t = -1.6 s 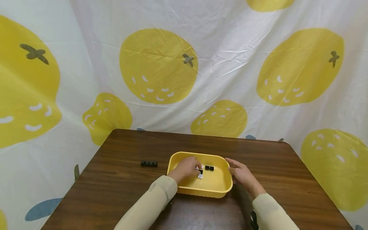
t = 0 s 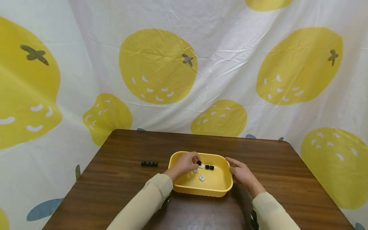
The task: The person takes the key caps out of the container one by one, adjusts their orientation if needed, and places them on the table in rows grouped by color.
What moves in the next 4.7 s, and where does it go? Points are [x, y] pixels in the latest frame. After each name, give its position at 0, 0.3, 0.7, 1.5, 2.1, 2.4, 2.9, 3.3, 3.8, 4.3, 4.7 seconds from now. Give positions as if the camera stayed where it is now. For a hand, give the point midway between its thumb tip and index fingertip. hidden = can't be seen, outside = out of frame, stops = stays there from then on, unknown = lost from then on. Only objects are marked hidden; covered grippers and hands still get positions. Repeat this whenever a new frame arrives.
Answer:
black keycap: [199, 163] [197, 160] [191, 157] [188, 154] [167, 147] [154, 148] [140, 156] [138, 162] stops
left hand: [200, 161] [199, 159] [199, 158] [190, 153] [171, 146] [159, 146] [145, 154] [143, 158] [144, 160] [145, 154] [160, 146]

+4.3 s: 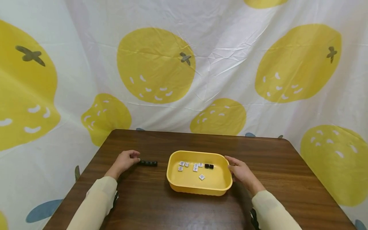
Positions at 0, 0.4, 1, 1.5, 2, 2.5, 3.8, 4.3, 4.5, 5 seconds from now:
black keycap: [207, 166] [207, 166] [207, 166] [207, 166] [207, 166] [206, 168] [202, 162] [198, 158] stops
left hand: [145, 154] [159, 146] [182, 146] [205, 158] [207, 163] [208, 166] [203, 161] [204, 158] [205, 158] [201, 157]

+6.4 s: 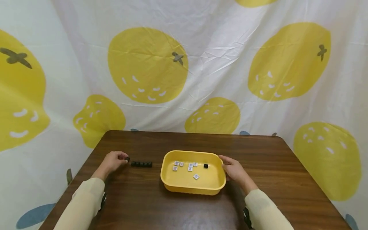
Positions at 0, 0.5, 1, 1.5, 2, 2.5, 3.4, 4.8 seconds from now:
left hand: [133, 157] [135, 160] [136, 159] [161, 144] [200, 156] [207, 162] [209, 166] [206, 159]

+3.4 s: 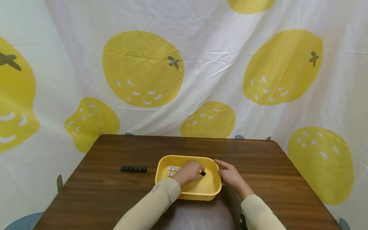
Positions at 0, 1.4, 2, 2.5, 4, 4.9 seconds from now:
black keycap: [203, 173] [198, 167] [192, 165] [182, 160] [118, 159] [118, 167]
left hand: [204, 170] [201, 163] [195, 163] [186, 157] [125, 157] [124, 165]

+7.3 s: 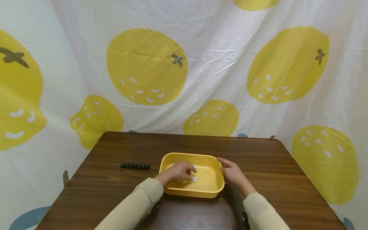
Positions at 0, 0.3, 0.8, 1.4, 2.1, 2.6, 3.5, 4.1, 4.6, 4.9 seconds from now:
white keycap: [195, 180] [195, 180] [194, 179] [191, 168] [186, 165] [171, 154] [146, 179] stops
left hand: [195, 173] [196, 175] [195, 176] [193, 168] [189, 162] [175, 151] [152, 175] [150, 175] [150, 175] [150, 170]

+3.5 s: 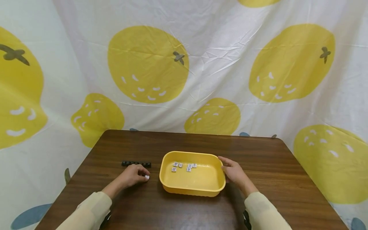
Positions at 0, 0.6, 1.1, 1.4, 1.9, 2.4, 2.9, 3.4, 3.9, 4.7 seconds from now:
left hand: [153, 173] [151, 173] [151, 174] [151, 168] [171, 157] [192, 164] [191, 168] [191, 169] [191, 170] [190, 173]

